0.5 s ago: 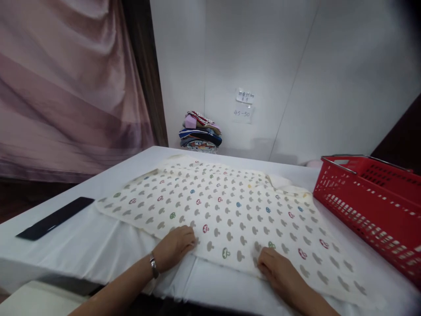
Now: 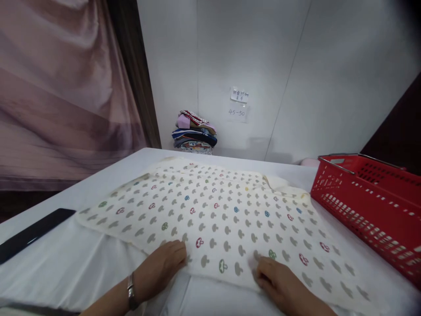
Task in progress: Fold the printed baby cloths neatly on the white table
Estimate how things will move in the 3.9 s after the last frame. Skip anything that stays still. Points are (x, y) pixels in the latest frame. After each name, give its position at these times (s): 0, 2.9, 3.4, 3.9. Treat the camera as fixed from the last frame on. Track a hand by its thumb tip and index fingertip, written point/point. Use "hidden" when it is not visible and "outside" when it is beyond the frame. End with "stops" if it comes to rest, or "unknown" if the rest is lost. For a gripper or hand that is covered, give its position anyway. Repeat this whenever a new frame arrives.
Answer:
cream mushroom-print baby cloth: (220, 209) (210, 200) (214, 196) (216, 194)
right hand: (260, 275)/(262, 284) (289, 184)/(294, 185) (290, 178)/(286, 172) (279, 186)/(275, 175)

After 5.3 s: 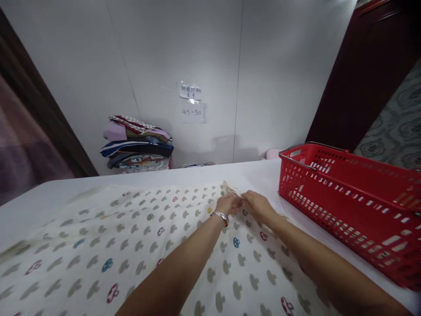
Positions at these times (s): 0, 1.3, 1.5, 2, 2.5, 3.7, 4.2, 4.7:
cream mushroom-print baby cloth: (163, 244) (158, 244) (158, 244) (157, 246) (158, 244) (162, 234) (164, 239) (163, 239)
left hand: (238, 195)/(239, 195) (216, 189)/(218, 188) (216, 189)/(218, 187) (216, 189)/(217, 186) (220, 193)/(216, 187) outside outside outside

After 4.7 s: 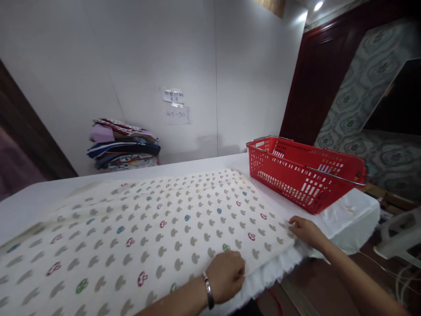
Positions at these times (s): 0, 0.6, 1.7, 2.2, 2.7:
left hand: (241, 279)/(243, 278) (227, 235)/(227, 220) (217, 232)/(221, 220) unknown
right hand: (291, 226)/(289, 225) (234, 208)/(231, 197) (226, 176)/(232, 171) (223, 174)/(227, 170) (223, 176)/(225, 173)

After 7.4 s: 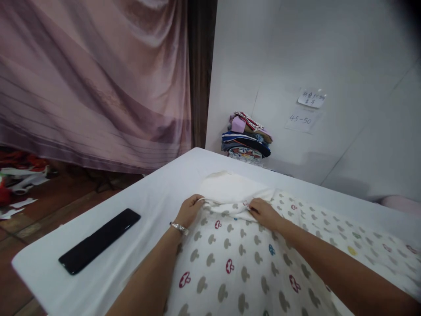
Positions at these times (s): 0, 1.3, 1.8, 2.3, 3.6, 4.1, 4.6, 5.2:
cream mushroom-print baby cloth: (289, 259) (286, 261) (264, 249) (252, 246) (249, 248) (249, 249) (250, 249) (255, 247)
left hand: (205, 201)/(206, 204) (197, 196)/(199, 198) (191, 199)/(193, 195) (187, 200)/(187, 203) (188, 205)/(188, 205) (183, 204)/(185, 198) (184, 203)/(186, 201) (187, 197)/(186, 202)

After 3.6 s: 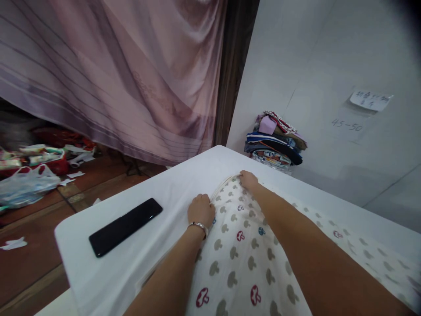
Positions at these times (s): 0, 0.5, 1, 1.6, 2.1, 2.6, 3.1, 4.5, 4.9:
cream mushroom-print baby cloth: (276, 272) (276, 273) (277, 273) (285, 274) (290, 277) (313, 292) (316, 295) (301, 279) (291, 280)
left hand: (209, 204)/(209, 204) (205, 202)/(207, 196) (206, 201)/(207, 199) (210, 196)/(208, 201) stops
right hand: (242, 176)/(240, 174) (242, 174)/(243, 167) (239, 176)/(240, 167) (236, 182)/(235, 174) (248, 184)/(247, 179) (288, 195)/(286, 195) (285, 188)/(283, 190) (251, 180)/(247, 178) (238, 181)/(237, 176)

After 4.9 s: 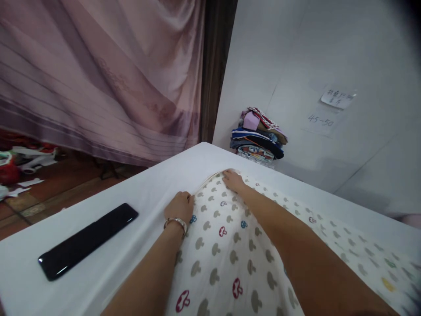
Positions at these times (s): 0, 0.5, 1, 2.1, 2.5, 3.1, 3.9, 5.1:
cream mushroom-print baby cloth: (273, 268) (325, 296) (328, 291) (326, 288) (326, 287) (319, 287) (325, 287) (323, 283)
right hand: (223, 178)/(222, 174) (280, 202)/(277, 195) (296, 199)/(295, 202) (293, 196)/(290, 196) (295, 197)/(291, 198) (294, 198)/(292, 197) (293, 194)/(292, 195) (285, 190)/(284, 191)

